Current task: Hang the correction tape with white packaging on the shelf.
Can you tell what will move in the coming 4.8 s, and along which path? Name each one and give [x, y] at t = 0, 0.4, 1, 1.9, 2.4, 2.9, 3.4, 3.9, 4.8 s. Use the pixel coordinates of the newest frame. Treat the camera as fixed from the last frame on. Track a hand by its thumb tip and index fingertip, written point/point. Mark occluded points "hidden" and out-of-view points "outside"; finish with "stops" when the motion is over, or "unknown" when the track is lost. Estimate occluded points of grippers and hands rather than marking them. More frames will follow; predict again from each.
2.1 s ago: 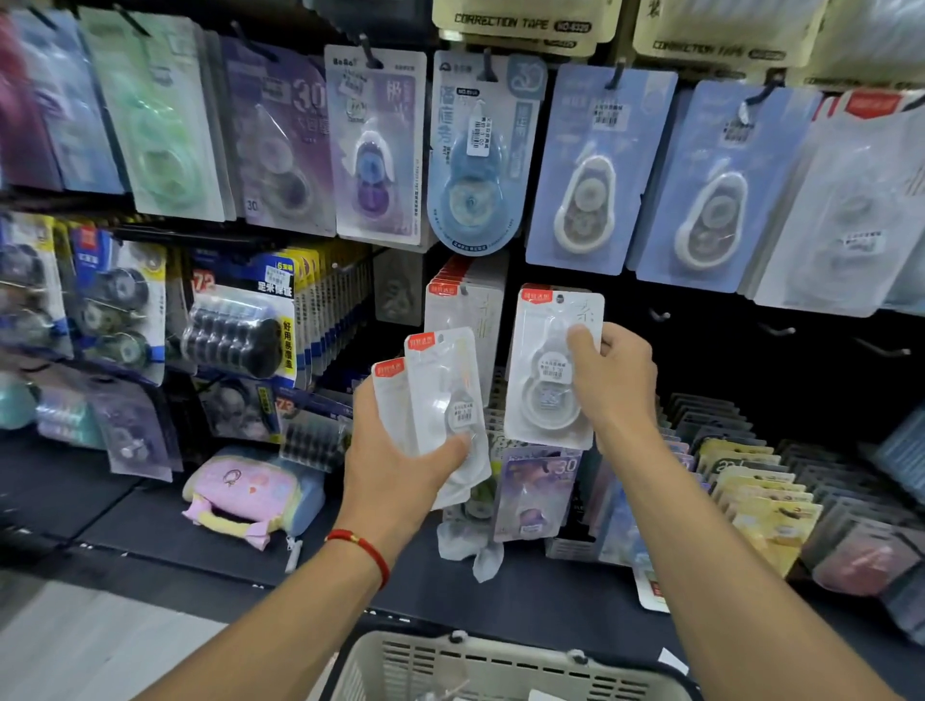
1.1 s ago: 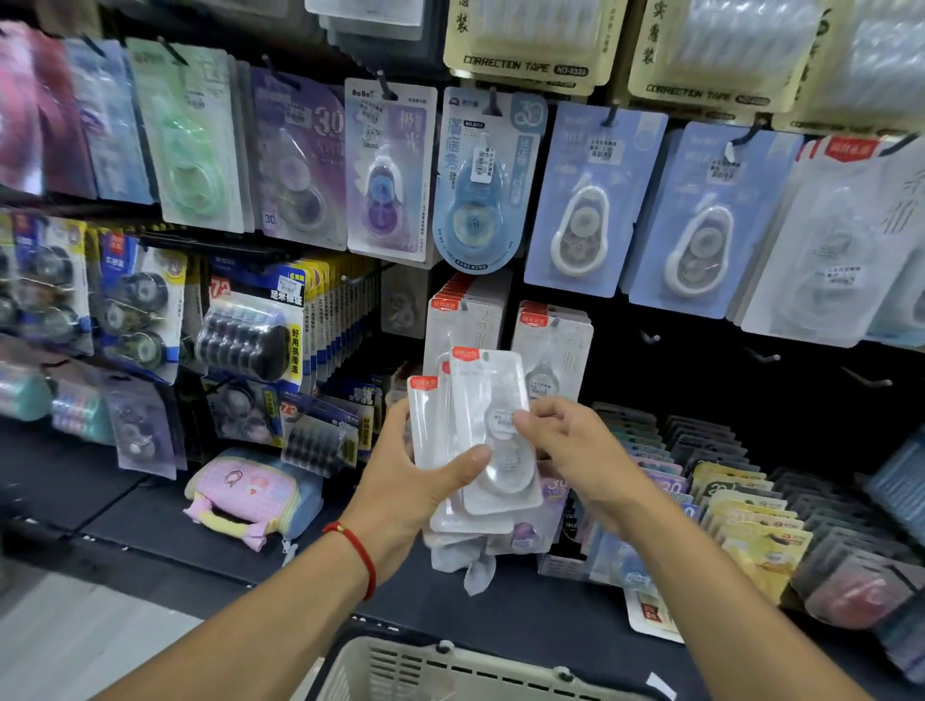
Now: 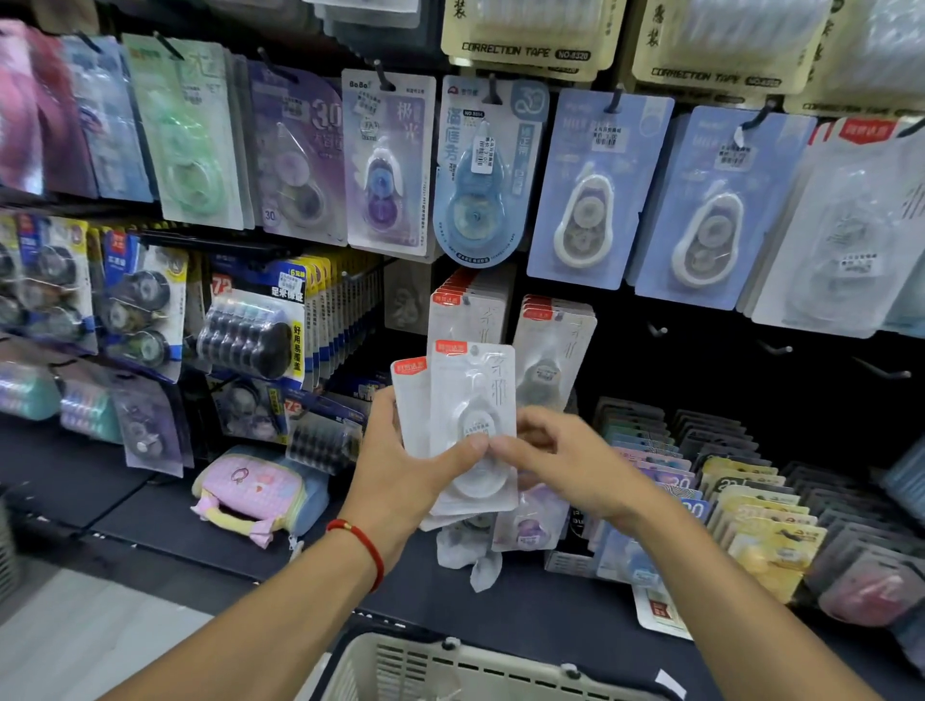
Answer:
white correction tape pack: [474, 426] [552, 394] [554, 381] hidden hidden hidden hidden hidden hidden
white correction tape pack: [413, 426] [445, 431] [446, 415] [554, 383] [539, 361] [548, 321] [551, 385] stops
left hand: [488, 441]/[435, 389] [457, 456]/[450, 406] [455, 434]/[443, 393] [459, 469]/[472, 410] [493, 445]/[482, 366] [477, 441]/[474, 368] [419, 604]/[451, 567] outside outside
right hand: [490, 433]/[482, 430] [558, 405]/[558, 393] [564, 384]/[576, 388] [563, 385]/[560, 380] [529, 430]/[535, 380] [545, 397]/[540, 346] [563, 536]/[554, 545] outside outside

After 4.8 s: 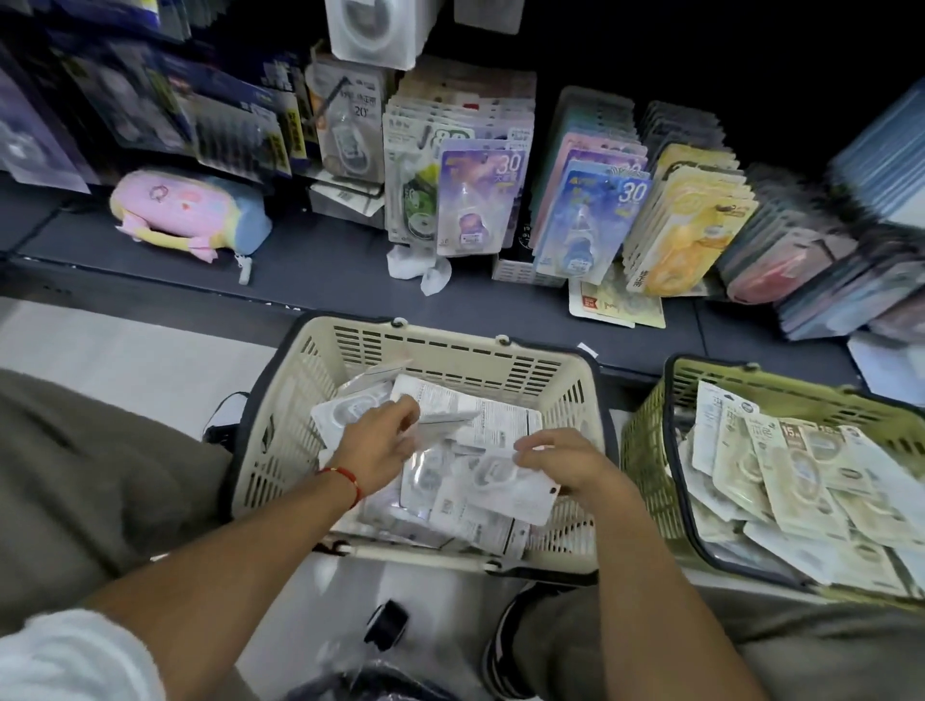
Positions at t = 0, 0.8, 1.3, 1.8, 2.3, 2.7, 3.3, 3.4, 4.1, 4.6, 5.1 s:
white correction tape pack: hidden hidden hidden hidden hidden [448, 416] [491, 340] [465, 313] [437, 34] outside outside
white correction tape pack: hidden hidden [488, 423] [431, 455] [358, 436] [355, 416] [378, 325] [386, 309] [370, 170] [357, 57] [348, 50]
white correction tape pack: [506, 484] [428, 480] [358, 435] [381, 437] [311, 428] [312, 393] [329, 300] [353, 280] [355, 23] outside outside
left hand: [410, 440]/[413, 431] [423, 487]/[433, 446] [364, 445]/[357, 416] [382, 411]/[394, 413] [356, 446]/[351, 426] [350, 427]/[353, 402] [364, 345]/[367, 297] [372, 318]/[388, 267] [434, 50]/outside [364, 19]/outside [355, 11]/outside
right hand: [512, 459]/[511, 449] [439, 457]/[445, 430] [493, 450]/[493, 424] [427, 431]/[445, 422] [466, 424]/[473, 398] [470, 417]/[461, 411] [465, 243]/[520, 275] [447, 197]/[513, 231] [456, 63]/[456, 102] outside outside/[513, 8]

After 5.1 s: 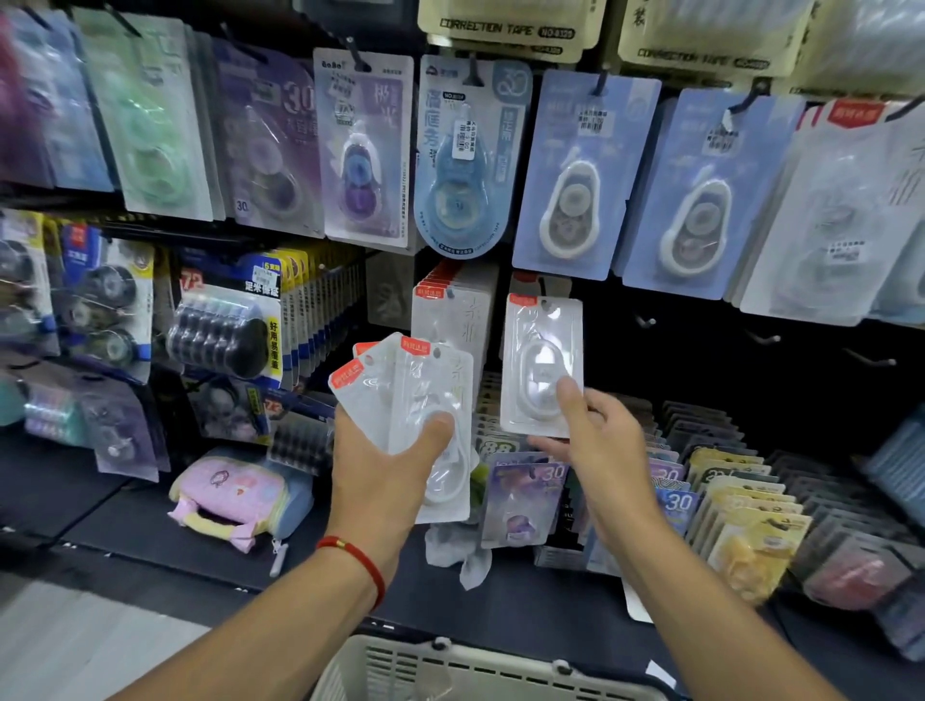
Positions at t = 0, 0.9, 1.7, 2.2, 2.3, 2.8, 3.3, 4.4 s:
white correction tape pack: [542, 366] [526, 317] hidden hidden hidden hidden hidden hidden
white correction tape pack: [432, 428] [546, 398] [543, 372] [537, 343] [537, 343] hidden hidden hidden
white correction tape pack: [370, 400] [419, 432] [411, 428] [421, 434] [438, 438] [540, 383] [542, 372] hidden
white correction tape pack: hidden hidden hidden hidden [381, 417] [416, 428] [415, 421] [535, 374]
left hand: [446, 416]/[393, 370] [427, 418]/[393, 393] [423, 411]/[382, 389] [438, 420]/[394, 393] [451, 426]/[404, 395] [433, 455]/[407, 406] [427, 449]/[400, 398] [498, 496]/[485, 396]
right hand: [561, 382]/[560, 388] [560, 408]/[563, 385] [570, 366]/[568, 360] [527, 424]/[542, 410] [490, 439]/[490, 431] [546, 407]/[547, 405] [559, 384]/[555, 389] [556, 384]/[547, 388]

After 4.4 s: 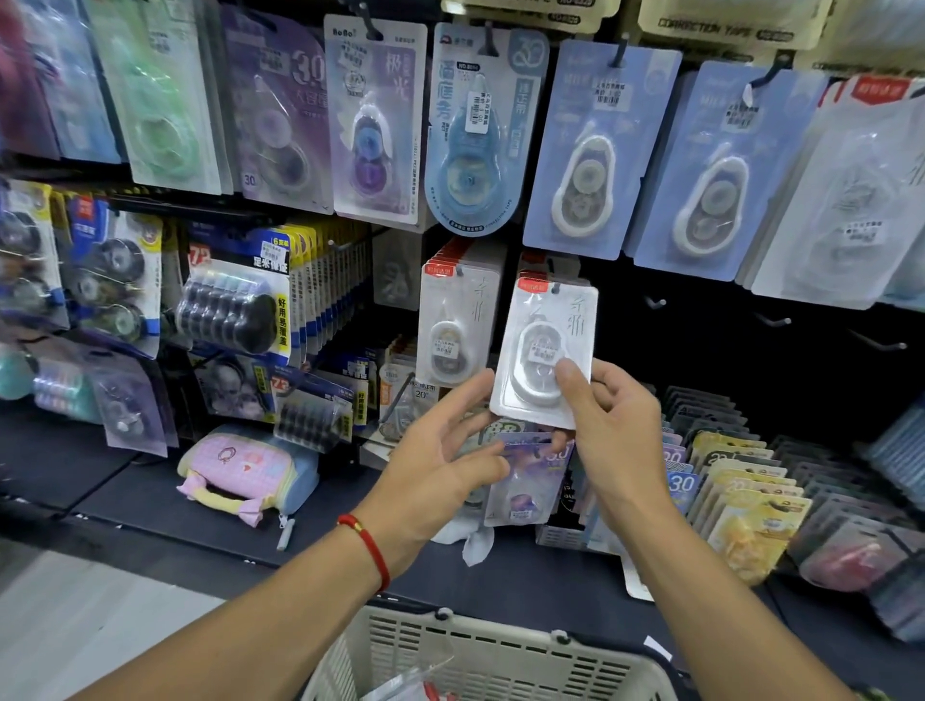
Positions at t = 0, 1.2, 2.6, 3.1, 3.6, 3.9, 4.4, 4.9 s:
left hand: [506, 470]/[494, 373] [424, 525]/[456, 493] outside outside outside outside outside outside
right hand: [565, 362]/[555, 367] [542, 465]/[530, 446] outside outside outside outside outside outside

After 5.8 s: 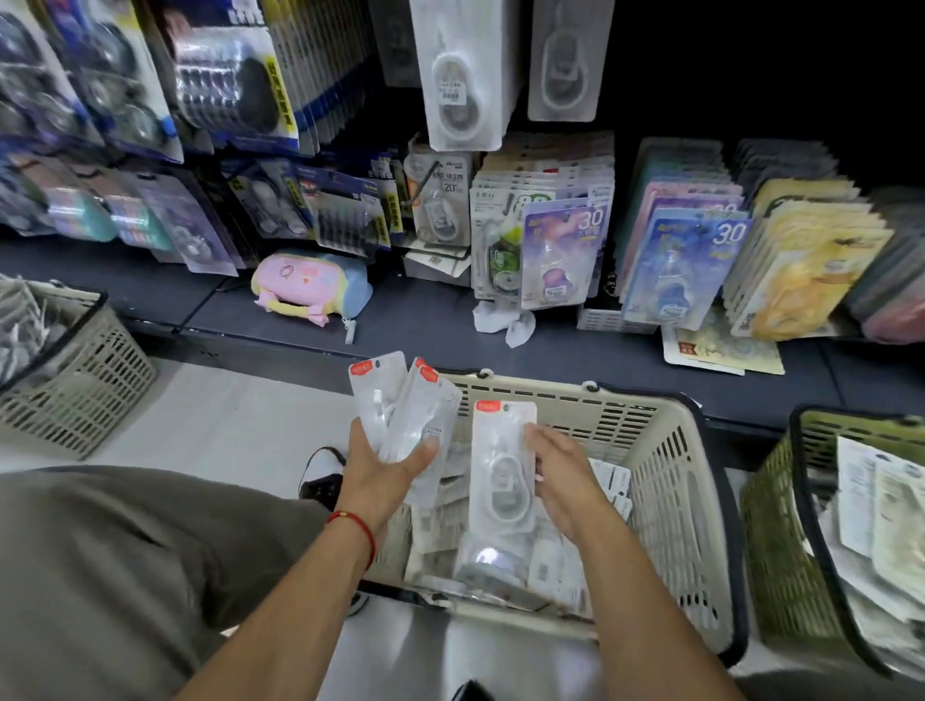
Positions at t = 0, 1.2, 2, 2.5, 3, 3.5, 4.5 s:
white correction tape pack: [503, 467] [564, 60] [551, 10] hidden hidden hidden hidden
white correction tape pack: [422, 431] [417, 75] [448, 75] [545, 35] [553, 36] [555, 13] hidden
white correction tape pack: hidden hidden [433, 98] [448, 110] [445, 108] [477, 128] [560, 40]
white correction tape pack: [379, 399] [346, 46] [370, 43] [359, 47] [353, 45] [391, 57] [449, 97]
left hand: [439, 435]/[399, 409] [455, 120]/[388, 65] [484, 125]/[419, 65] [446, 110]/[407, 63] [443, 106]/[399, 64] [478, 138]/[432, 80] [464, 176]/[437, 128]
right hand: [523, 428]/[511, 435] [566, 76]/[592, 67] [490, 118]/[496, 122] [569, 72]/[578, 79] [578, 65]/[589, 79] [489, 145]/[492, 153] [542, 156]/[545, 168]

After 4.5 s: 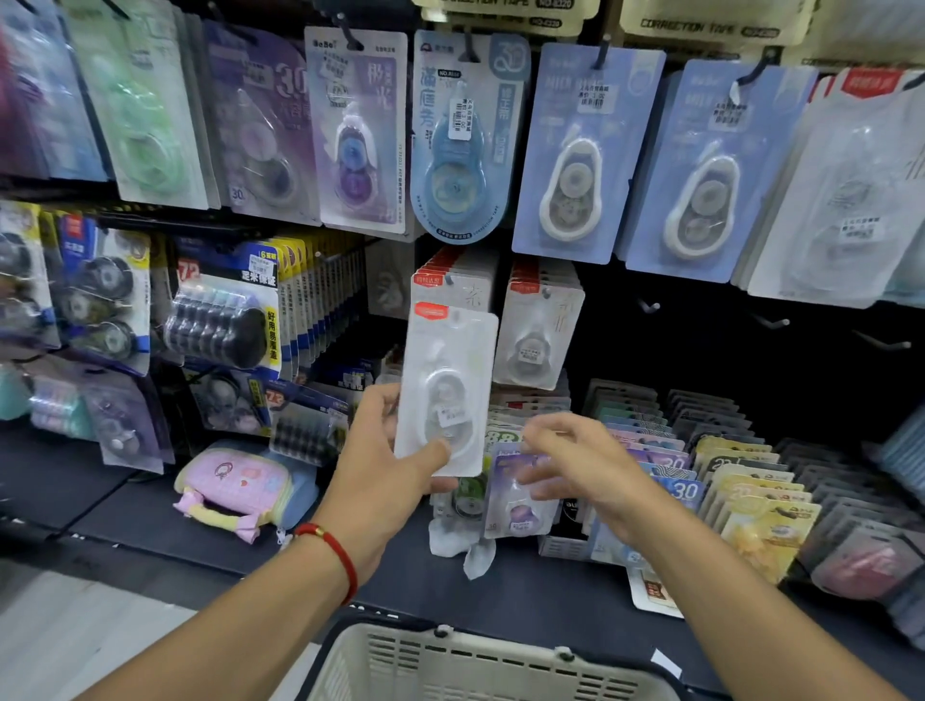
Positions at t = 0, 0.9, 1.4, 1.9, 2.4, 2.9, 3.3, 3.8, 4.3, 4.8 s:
white correction tape pack: [445, 389] [534, 361] [533, 331] [529, 396] stops
left hand: [449, 445]/[427, 401] [469, 463]/[475, 384] [453, 448]/[464, 369] [400, 582]/[436, 546] outside outside outside outside outside outside
right hand: [521, 426]/[521, 430] [546, 380]/[562, 384] [516, 402]/[518, 357] [550, 532]/[535, 517] outside outside outside outside outside outside

